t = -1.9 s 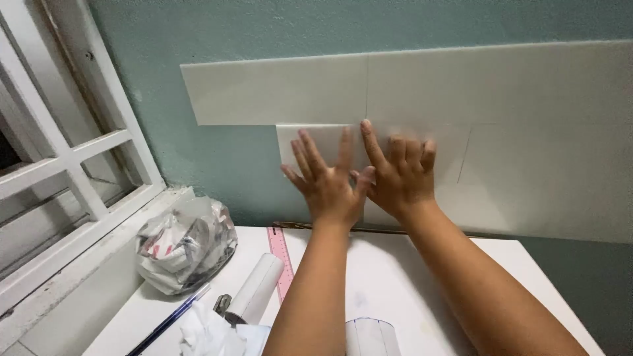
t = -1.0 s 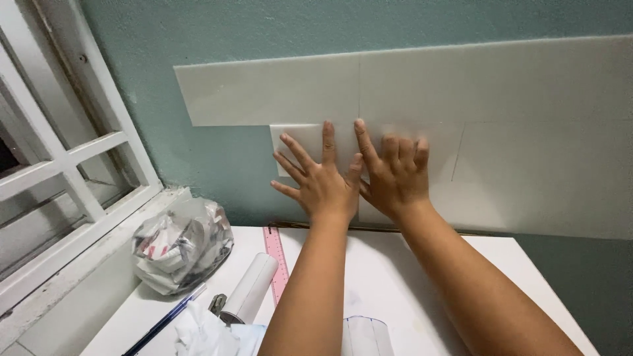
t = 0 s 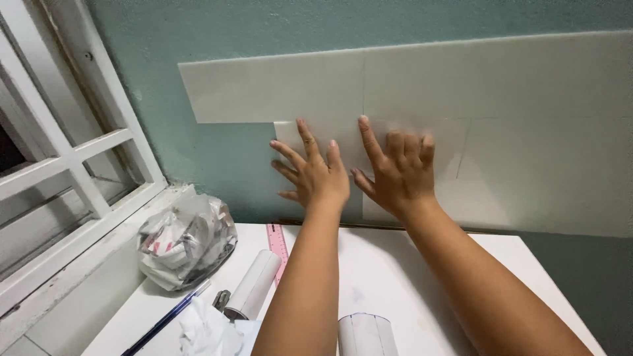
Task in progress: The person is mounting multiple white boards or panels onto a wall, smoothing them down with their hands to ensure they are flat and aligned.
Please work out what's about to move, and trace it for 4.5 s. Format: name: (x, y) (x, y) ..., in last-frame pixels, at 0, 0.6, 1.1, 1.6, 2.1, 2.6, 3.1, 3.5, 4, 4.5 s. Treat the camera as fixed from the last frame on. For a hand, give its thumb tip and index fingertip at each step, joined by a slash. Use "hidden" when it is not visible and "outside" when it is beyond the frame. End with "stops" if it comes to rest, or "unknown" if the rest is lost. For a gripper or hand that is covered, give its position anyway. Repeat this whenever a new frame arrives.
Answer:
left hand: (331, 145)/(299, 124) (333, 145)/(292, 125) (326, 145)/(289, 125) (324, 148)/(282, 126) (329, 145)/(281, 126) (321, 136)/(274, 128) (327, 106)/(274, 128) (348, 142)/(280, 125) (341, 115)/(279, 131) (339, 121)/(279, 127)
right hand: (358, 167)/(362, 121) (358, 167)/(363, 121) (357, 168)/(363, 121) (357, 166)/(363, 122) (357, 169)/(363, 124) (356, 168)/(363, 121) (352, 169)/(359, 122) (353, 170)/(363, 120) (367, 180)/(373, 135) (369, 186)/(375, 145)

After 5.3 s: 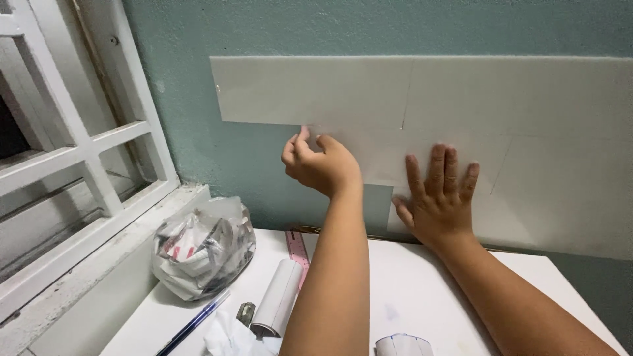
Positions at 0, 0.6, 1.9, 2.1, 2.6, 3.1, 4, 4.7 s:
left hand: (319, 142)/(307, 130) (331, 137)/(303, 132) (375, 153)/(308, 138) (377, 155)/(307, 137) (375, 169)/(301, 150) (337, 141)/(290, 131) (320, 136)/(304, 133) (316, 132)/(277, 144)
right hand: (398, 198)/(409, 156) (396, 200)/(408, 156) (394, 199)/(407, 157) (401, 196)/(414, 153) (422, 188)/(447, 136) (432, 188)/(454, 151) stops

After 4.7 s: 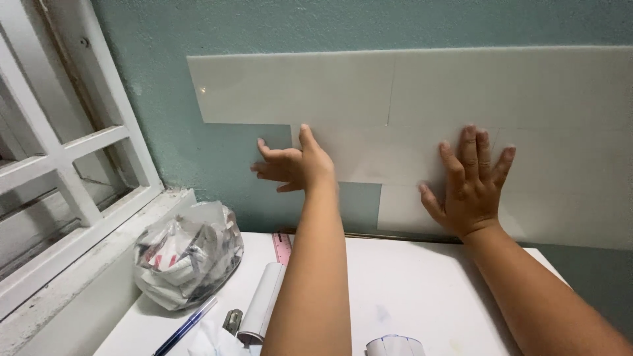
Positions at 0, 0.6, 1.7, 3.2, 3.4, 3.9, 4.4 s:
left hand: (302, 130)/(262, 144) (310, 131)/(262, 140) (355, 150)/(308, 130) (321, 138)/(286, 131) (323, 144)/(292, 133) (332, 145)/(309, 131) (337, 145)/(316, 131)

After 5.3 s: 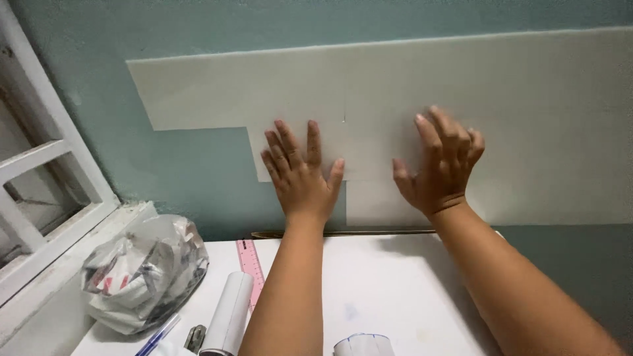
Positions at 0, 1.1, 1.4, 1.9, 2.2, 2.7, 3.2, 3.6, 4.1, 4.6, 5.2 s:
left hand: (343, 160)/(311, 121) (363, 173)/(346, 124) (330, 166)/(319, 176) (356, 161)/(354, 178) (352, 164)/(354, 180) (345, 156)/(346, 179) (357, 195)/(360, 212) (355, 194)/(351, 212) (359, 195)/(351, 187) (384, 195)/(377, 159) (372, 177)/(338, 126)
right hand: (397, 157)/(416, 120) (383, 211)/(405, 140) (443, 205)/(457, 225) (425, 202)/(432, 206) (451, 131)/(459, 142) (411, 198)/(423, 203) (420, 191)/(424, 219) (437, 171)/(422, 213) (538, 172)/(497, 175) (443, 164)/(418, 170) (402, 193)/(425, 141)

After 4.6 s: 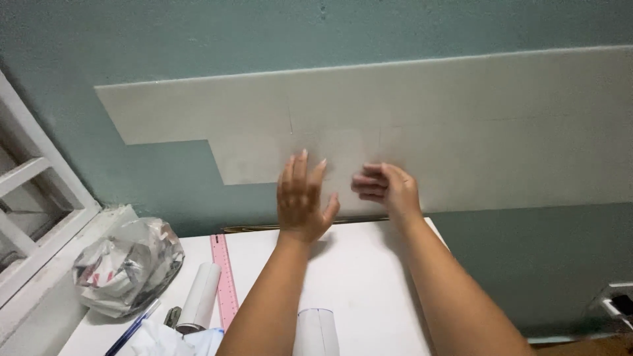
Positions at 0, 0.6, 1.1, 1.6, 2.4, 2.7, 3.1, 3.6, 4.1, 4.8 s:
left hand: (334, 192)/(324, 163) (322, 178)/(290, 135) (320, 177)/(286, 136) (322, 197)/(303, 150) (328, 199)/(308, 156) (326, 164)/(291, 117) (322, 183)/(296, 138) (318, 196)/(296, 158) (319, 195)/(297, 158) (326, 205)/(300, 159)
right hand: (382, 165)/(363, 169) (352, 188)/(368, 145) (352, 190)/(368, 145) (360, 182)/(366, 150) (376, 177)/(398, 141) (375, 177)/(400, 142) (375, 178)/(398, 142) (391, 171)/(401, 147) (376, 173)/(381, 152) (447, 165)/(479, 141)

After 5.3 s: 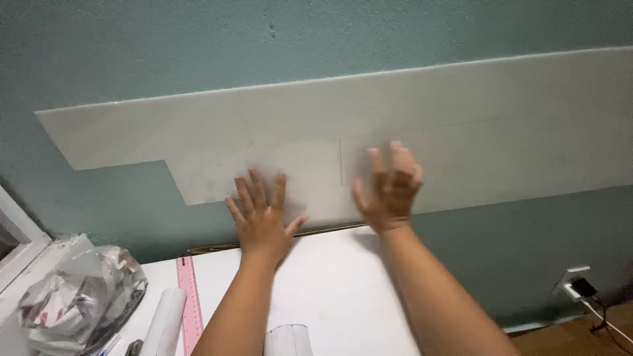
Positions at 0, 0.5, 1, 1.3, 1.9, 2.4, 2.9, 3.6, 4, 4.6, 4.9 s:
left hand: (301, 220)/(282, 175) (297, 220)/(282, 175) (358, 278)/(367, 264) (367, 283)/(380, 251) (374, 283)/(379, 232) (326, 186)/(287, 119) (331, 179)/(301, 118) (461, 227)/(498, 183) (482, 216)/(490, 167) (485, 216)/(482, 168) (435, 175)/(431, 126)
right hand: (359, 181)/(371, 151) (341, 187)/(341, 154) (336, 191)/(355, 158) (341, 195)/(350, 157) (346, 189)/(350, 154) (325, 212)/(345, 152) (432, 187)/(424, 156) (525, 206)/(534, 149) (574, 191)/(584, 142) (585, 196)/(632, 149) (527, 149)/(574, 99)

